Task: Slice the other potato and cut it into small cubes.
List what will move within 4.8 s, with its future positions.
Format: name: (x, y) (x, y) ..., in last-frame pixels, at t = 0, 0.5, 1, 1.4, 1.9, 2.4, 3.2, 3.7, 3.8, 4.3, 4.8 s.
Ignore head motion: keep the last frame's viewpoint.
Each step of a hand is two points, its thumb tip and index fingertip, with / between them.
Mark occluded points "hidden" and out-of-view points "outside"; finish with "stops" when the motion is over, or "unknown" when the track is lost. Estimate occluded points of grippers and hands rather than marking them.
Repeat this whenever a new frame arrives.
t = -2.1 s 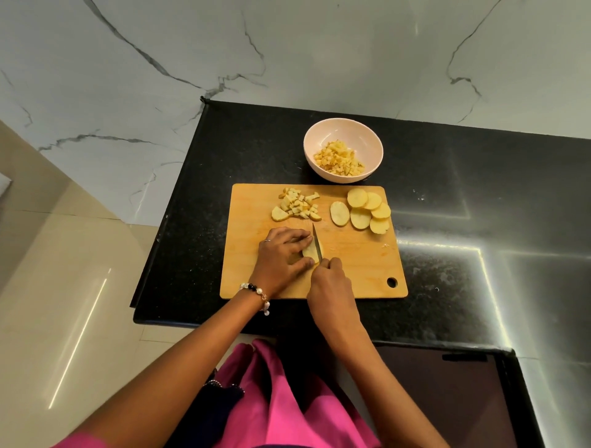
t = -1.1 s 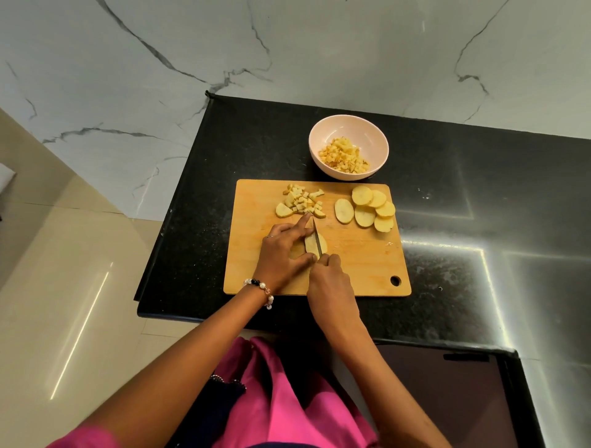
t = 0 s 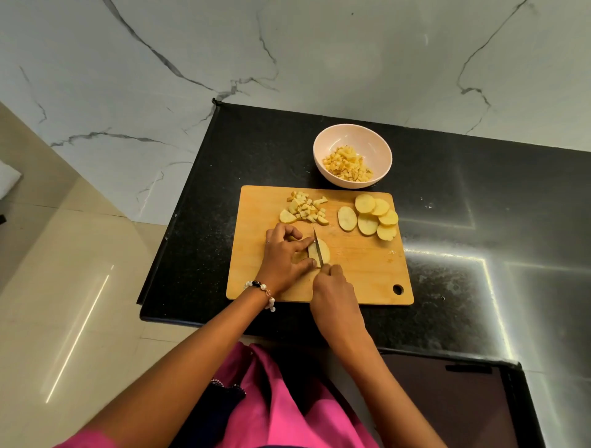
yellow-handled knife: (321, 263) (328, 280) (318, 264) (323, 292) (361, 283) (350, 274) (331, 270) (328, 261) (325, 259) (331, 275) (319, 261)
left hand: (318, 258)/(311, 236) (316, 261)/(307, 235) (312, 258)/(308, 239) (315, 256)/(309, 238) (338, 255)/(305, 235) (315, 254)/(321, 227) (323, 254)/(318, 234) (319, 256)/(314, 232) (319, 255)/(316, 233) (318, 256)/(313, 230) (316, 255)/(310, 233)
right hand: (328, 281)/(321, 268) (336, 304)/(333, 287) (322, 277)/(314, 262) (332, 314)/(326, 299) (360, 289)/(358, 297) (349, 281)/(348, 274) (338, 291)/(334, 270) (336, 279)/(330, 264) (333, 274)/(328, 258) (339, 296)/(336, 278) (327, 292)/(326, 269)

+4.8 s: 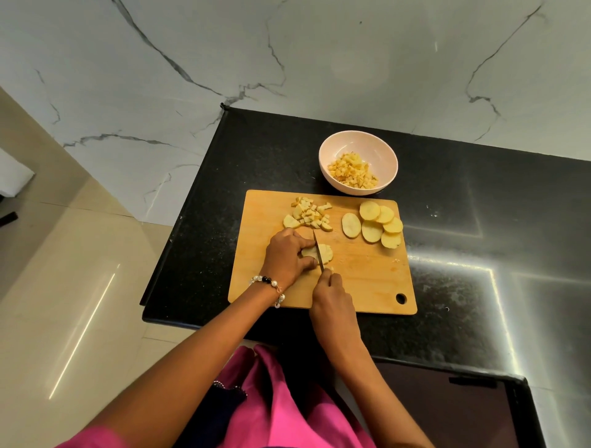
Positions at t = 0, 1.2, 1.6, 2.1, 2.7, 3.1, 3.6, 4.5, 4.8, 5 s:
yellow-handled knife: (322, 268) (328, 286) (313, 266) (328, 289) (352, 266) (338, 235) (356, 240) (401, 256) (395, 252) (391, 247)
potato slice: (319, 253) (318, 254) (319, 254) (318, 254) (317, 254) (315, 230) (319, 228) hidden hidden hidden
left hand: (319, 262)/(314, 238) (312, 261)/(306, 241) (307, 256)/(302, 245) (307, 255)/(303, 244) (286, 237)/(289, 232) (281, 236)/(284, 230) (282, 235)/(285, 230) (361, 239)/(361, 212) (364, 242)/(361, 204) (367, 242)/(364, 193)
right hand: (329, 299)/(328, 276) (330, 304)/(331, 284) (321, 284)/(319, 261) (331, 304)/(330, 286) (377, 279)/(360, 263) (351, 241)/(344, 233) (368, 240)/(354, 235) (406, 262)/(406, 253) (397, 256)/(399, 248) (395, 254)/(396, 245)

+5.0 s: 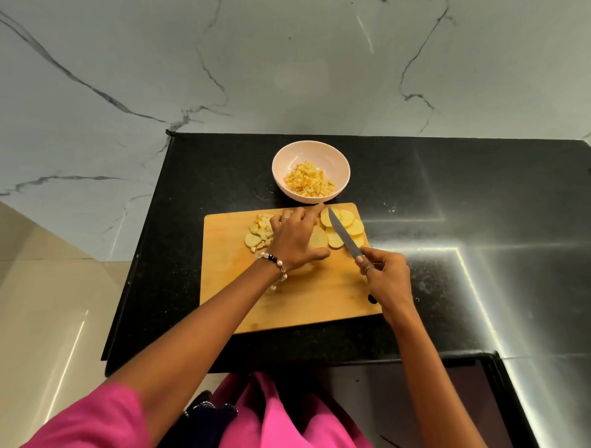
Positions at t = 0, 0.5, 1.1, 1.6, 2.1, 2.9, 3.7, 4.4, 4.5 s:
yellow-handled knife: (355, 250) (327, 287) (314, 293) (312, 305) (310, 291) (310, 301) (311, 315) (295, 284) (298, 292)
potato slice: (318, 237) (297, 277) stops
left hand: (331, 249)/(320, 201) (310, 295)/(298, 247) (304, 288)/(293, 257) (309, 287)/(295, 262) (301, 288)/(291, 258) (301, 288)/(290, 257) (298, 284)/(287, 260) (292, 282)/(287, 266) (294, 281)/(288, 267)
right hand: (359, 257)/(359, 247) (324, 293)/(328, 278) (315, 301)/(316, 279) (318, 348)/(316, 325) (316, 311)/(317, 281) (320, 341)/(317, 306) (321, 358)/(321, 322) (307, 324)/(307, 294) (308, 334)/(306, 312)

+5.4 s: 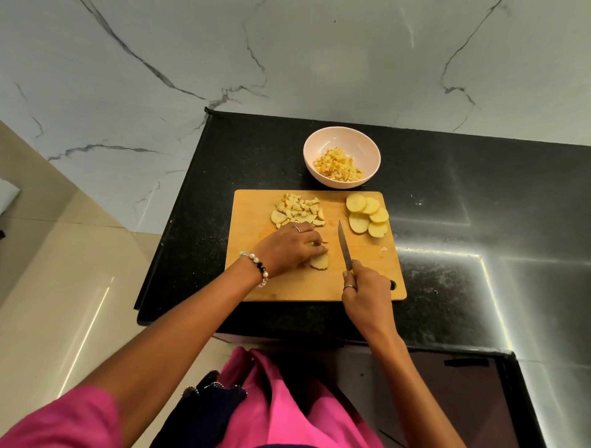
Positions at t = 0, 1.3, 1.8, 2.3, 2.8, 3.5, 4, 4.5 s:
yellow-handled knife: (348, 264) (330, 269) (332, 291) (322, 261) (326, 276) (323, 291) (313, 263) (319, 280)
left hand: (308, 255)/(324, 248) (318, 251)/(316, 231) (316, 261)/(311, 243) (313, 257)/(311, 237) (311, 257)/(309, 235) (309, 256)/(306, 238) (307, 251)/(305, 235) (305, 255)/(301, 238)
right hand: (348, 269)/(352, 259) (332, 282)/(332, 268) (333, 334)/(336, 303) (328, 281)/(327, 259) (333, 297)/(334, 269) (326, 326)/(328, 295) (320, 281)/(319, 259) (327, 302)/(326, 276)

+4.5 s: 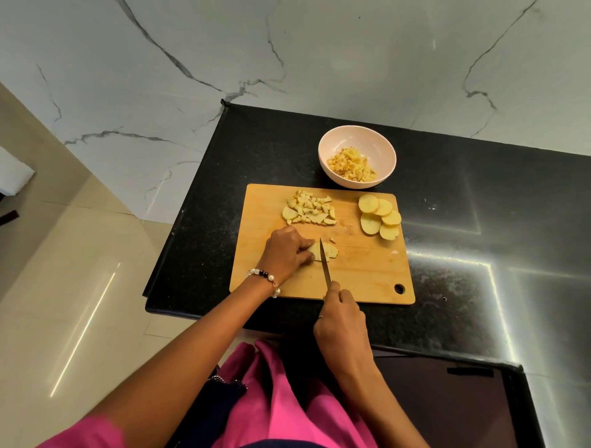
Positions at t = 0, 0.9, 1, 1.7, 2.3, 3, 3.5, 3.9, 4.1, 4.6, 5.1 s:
yellow-handled knife: (328, 279) (338, 279) (346, 281) (343, 236) (358, 231) (415, 244) (399, 241) (397, 244) (381, 249) (343, 277) (337, 270)
potato slice: (324, 251) (322, 251) (322, 251) (316, 228) hidden hidden hidden hidden hidden hidden hidden
potato slice: (368, 203) (368, 203) (368, 203) (368, 203) (368, 203) (373, 204) (375, 204) (368, 210) (337, 242) (326, 254) (326, 255)
left hand: (315, 253)/(311, 236) (310, 251)/(307, 238) (306, 246)/(304, 235) (286, 229)/(290, 224) (288, 228)/(290, 224) (368, 216)/(375, 198) (374, 213)/(376, 196) (375, 228)/(371, 189) (347, 261)/(340, 220) (331, 269)/(330, 232) (331, 268)/(330, 233)
right hand: (335, 302)/(335, 276) (342, 293)/(341, 271) (362, 299)/(350, 276) (356, 242)/(350, 232) (368, 238)/(359, 229) (413, 249)/(413, 241) (399, 245)/(399, 237) (397, 240)/(399, 234) (379, 249)/(384, 240) (342, 289)/(350, 269) (337, 305)/(345, 272)

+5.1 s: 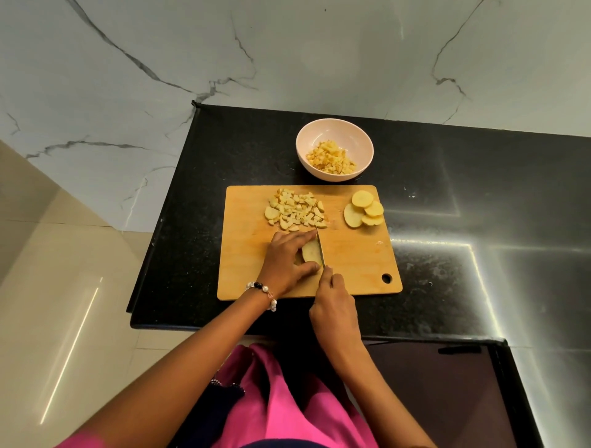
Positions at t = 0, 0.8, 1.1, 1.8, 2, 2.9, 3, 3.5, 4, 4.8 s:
yellow-handled knife: (324, 266) (325, 269) (326, 269) (322, 277) (324, 279) (323, 285) (324, 279) (319, 267) (321, 284) (312, 260)
left hand: (319, 264)/(314, 230) (317, 264)/(313, 230) (317, 264)/(314, 229) (318, 265)/(312, 231) (317, 265)/(311, 230) (316, 264)/(305, 235) stops
right hand: (327, 301)/(333, 268) (329, 292)/(333, 260) (330, 293)/(334, 260) (327, 321)/(327, 293) (328, 333)/(330, 298) (331, 337)/(331, 302) (330, 313)/(332, 277) (326, 291)/(327, 256) (331, 327)/(330, 291) (317, 290)/(322, 258)

